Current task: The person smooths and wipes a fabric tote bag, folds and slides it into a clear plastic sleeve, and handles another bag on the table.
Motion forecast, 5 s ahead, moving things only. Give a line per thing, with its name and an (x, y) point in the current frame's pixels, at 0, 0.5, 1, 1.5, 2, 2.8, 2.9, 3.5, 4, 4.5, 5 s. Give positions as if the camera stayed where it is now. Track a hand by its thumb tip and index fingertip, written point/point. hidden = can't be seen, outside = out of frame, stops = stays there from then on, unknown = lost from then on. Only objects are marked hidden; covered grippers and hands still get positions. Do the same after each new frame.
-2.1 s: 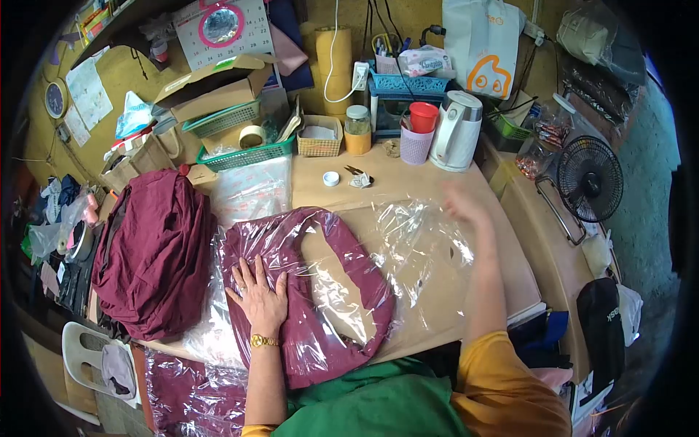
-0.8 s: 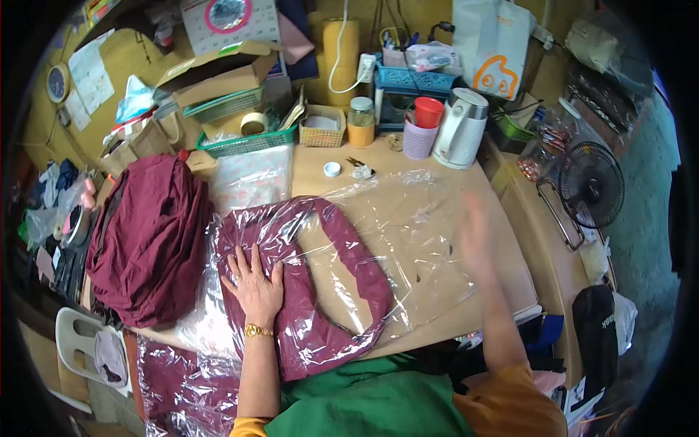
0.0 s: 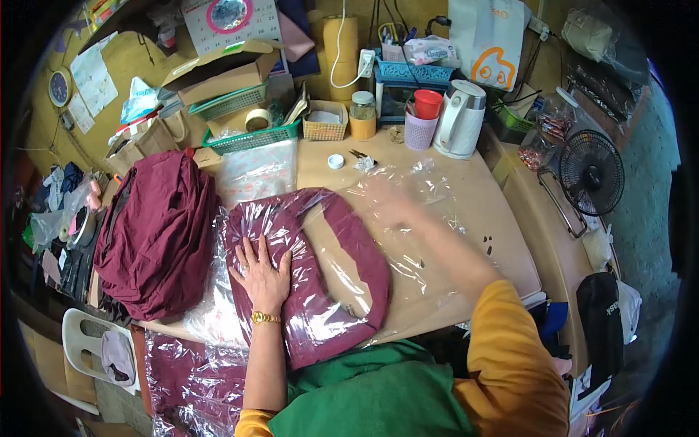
maroon fabric shoulder bag: (288, 279) (288, 279) (288, 279) (301, 269) (253, 244) (274, 318) (264, 325) (257, 332) (257, 338) (258, 310) (259, 303)
clear plastic sleeve: (349, 264) (349, 264) (346, 265) (299, 206) (314, 190) (316, 281) (306, 288) (289, 296) (285, 310) (294, 302) (292, 296)
left hand: (288, 255)/(258, 237) (288, 254)/(259, 236) (288, 254)/(258, 237) (266, 263)/(258, 246) (223, 292)/(219, 271) (244, 241)/(245, 243) (212, 250)/(207, 249) (159, 234)/(161, 241) (200, 239)/(184, 233) (324, 271)/(305, 223) (336, 293)/(342, 284)
right hand: (356, 210)/(354, 185) (358, 257)/(348, 242) (431, 222)/(445, 208) (229, 22)/outside (454, 27)/(464, 15) (423, 216)/(421, 216) (430, 219)/(428, 220) (450, 208)/(457, 200) (482, 173)/(459, 177) (333, 247)/(335, 249) (328, 256)/(334, 247)

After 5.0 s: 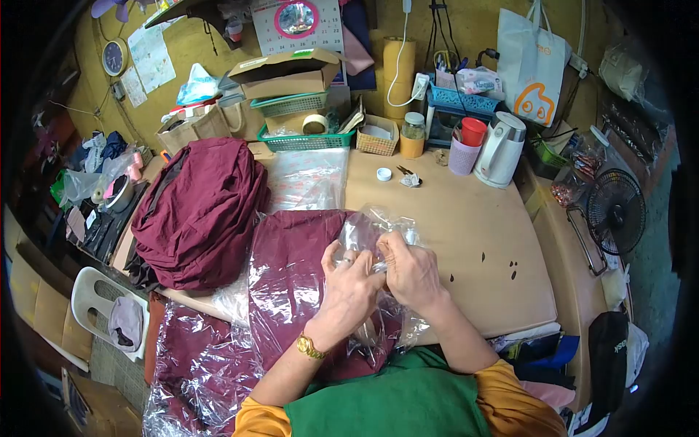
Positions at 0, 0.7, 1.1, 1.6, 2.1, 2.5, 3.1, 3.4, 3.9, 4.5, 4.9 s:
clear plastic sleeve: (336, 282) (332, 282) (332, 282) (331, 284) (332, 285) (333, 283) (332, 284) (332, 284) (334, 284) (337, 286) (355, 285)
left hand: (377, 285)/(383, 278) (384, 278)/(383, 273) (384, 292)/(385, 286) (392, 287)/(382, 262) (382, 283)/(382, 280) (377, 282)/(376, 276) (385, 293)/(383, 285) (384, 295)/(384, 287) (388, 294)/(392, 276) (388, 287)/(387, 286) (341, 276)/(323, 255)
right hand: (377, 248)/(383, 243) (388, 248)/(375, 247) (404, 228)/(406, 215) (377, 285)/(370, 287) (394, 267)/(391, 266) (395, 284)/(400, 281) (395, 285)/(391, 280) (398, 296)/(395, 292) (395, 295)/(395, 299) (409, 278)/(407, 281) (481, 246)/(480, 250)

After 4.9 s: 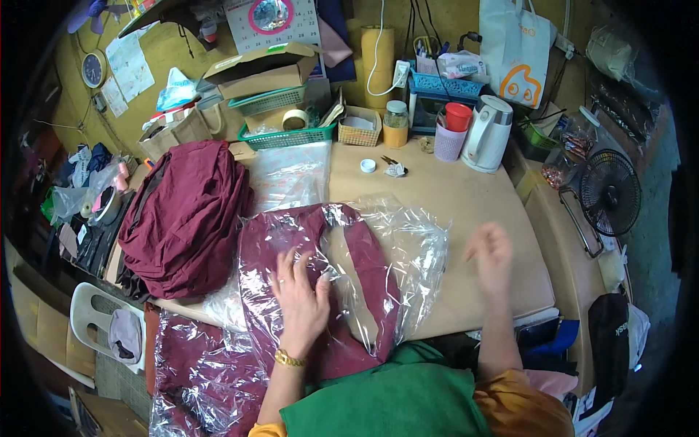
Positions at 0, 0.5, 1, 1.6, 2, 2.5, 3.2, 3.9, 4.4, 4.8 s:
maroon fabric shoulder bag: (297, 293) (299, 290) (299, 290) (299, 290) (299, 290) (314, 285) (430, 247) (440, 257) stops
clear plastic sleeve: (342, 284) (344, 283) (349, 282) (348, 282) (352, 283) (348, 269) (372, 254) (372, 264) (361, 266) (354, 271)
left hand: (327, 275)/(306, 255) (320, 286)/(297, 262) (321, 285)/(297, 263) (321, 285)/(297, 263) (321, 285)/(298, 263) (416, 234)/(413, 228) (279, 299)/(279, 284) (294, 232)/(290, 237) (258, 242)/(255, 247) (228, 250)/(223, 247)
right hand: (471, 236)/(470, 240) (408, 278)/(423, 255) (459, 262)/(465, 257) (405, 231)/(410, 232) (438, 237)/(437, 221) (471, 224)/(446, 213) (445, 260)/(461, 224) (407, 209)/(421, 189) (405, 216)/(415, 193) (405, 213)/(415, 191)

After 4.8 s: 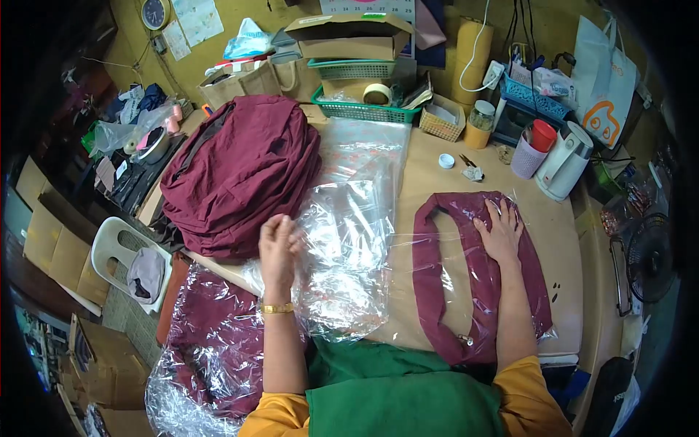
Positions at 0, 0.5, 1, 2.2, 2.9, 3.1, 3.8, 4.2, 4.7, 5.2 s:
maroon fabric shoulder bag: (497, 276) (497, 276) (497, 276) (492, 277) (498, 295) (495, 289) (279, 345) (214, 354) (230, 345) (221, 336)
clear plastic sleeve: (421, 273) (415, 280) (417, 281) (427, 273) (442, 285) (433, 286) (183, 395) (187, 388) (211, 368) (209, 361)
left hand: (288, 220)/(282, 214) (343, 294)/(335, 285) (335, 288)/(321, 267) (389, 289)/(373, 252) (385, 279)/(367, 243) (363, 276)/(347, 242) (145, 357)/(140, 344) (169, 383)/(147, 378) (202, 373)/(187, 373) (158, 361)/(131, 355)

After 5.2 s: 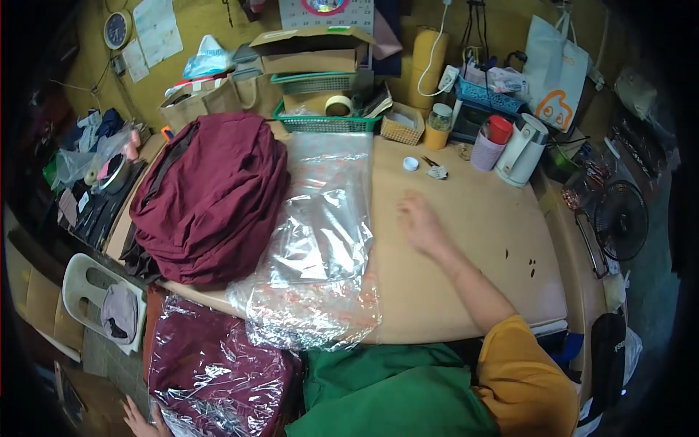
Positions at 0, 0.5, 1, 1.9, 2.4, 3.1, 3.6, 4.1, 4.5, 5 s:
maroon bag with dark lining: (210, 191) (210, 191) (211, 185) (213, 183) (323, 169) (419, 280) (415, 277) (421, 277) stops
black thread snips: (433, 164) (433, 164) (443, 160) (412, 290) (451, 241) (457, 259) (482, 243) (443, 251) (406, 258) (422, 235)
left hand: (156, 403)/(127, 401) (226, 201)/(201, 177) (221, 198)/(201, 207) (239, 170)/(221, 169) (415, 217)/(411, 201) (372, 308)/(371, 280) (417, 332)/(406, 297) (444, 324)/(432, 298) (405, 275)/(402, 262) (374, 248)/(377, 256)
right hand: (404, 216)/(402, 204) (428, 179)/(426, 165) (450, 167)/(449, 162) (405, 297)/(400, 302) (454, 244)/(436, 220) (454, 272)/(453, 259) (475, 261)/(473, 242) (417, 269)/(412, 270) (420, 266)/(418, 263) (422, 234)/(421, 236)

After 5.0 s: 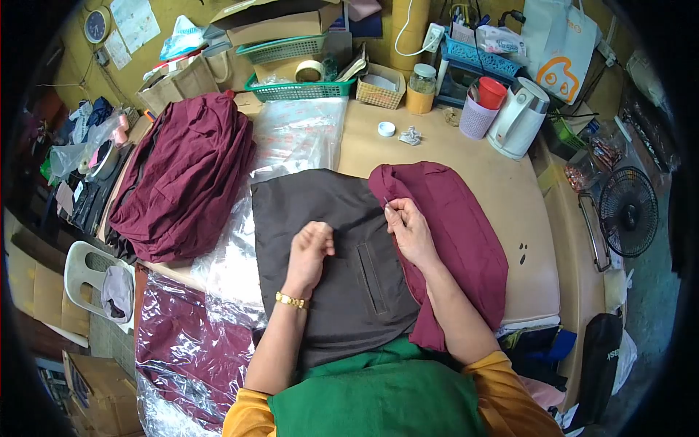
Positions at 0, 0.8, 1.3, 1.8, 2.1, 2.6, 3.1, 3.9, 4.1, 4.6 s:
black thread snips: (390, 209) (388, 207) (387, 217) (371, 240) (380, 222) (396, 196) (401, 202) (412, 221) (428, 264) (427, 283)
left hand: (326, 224)/(331, 232) (321, 250)/(314, 235) (350, 233)/(345, 237) (345, 233)/(342, 236) (330, 228)/(334, 243) (371, 332)/(372, 328) (377, 278)/(374, 279) (417, 288)/(416, 286) (409, 281)/(405, 283) (406, 277)/(403, 280)
right hand: (385, 209)/(388, 210) (386, 207)/(389, 211) (382, 216)/(387, 212) (367, 246)/(376, 236) (367, 224)/(379, 215) (383, 195)/(386, 204) (389, 201)/(391, 209) (401, 224)/(403, 233) (422, 268)/(427, 260) (420, 292)/(425, 278)

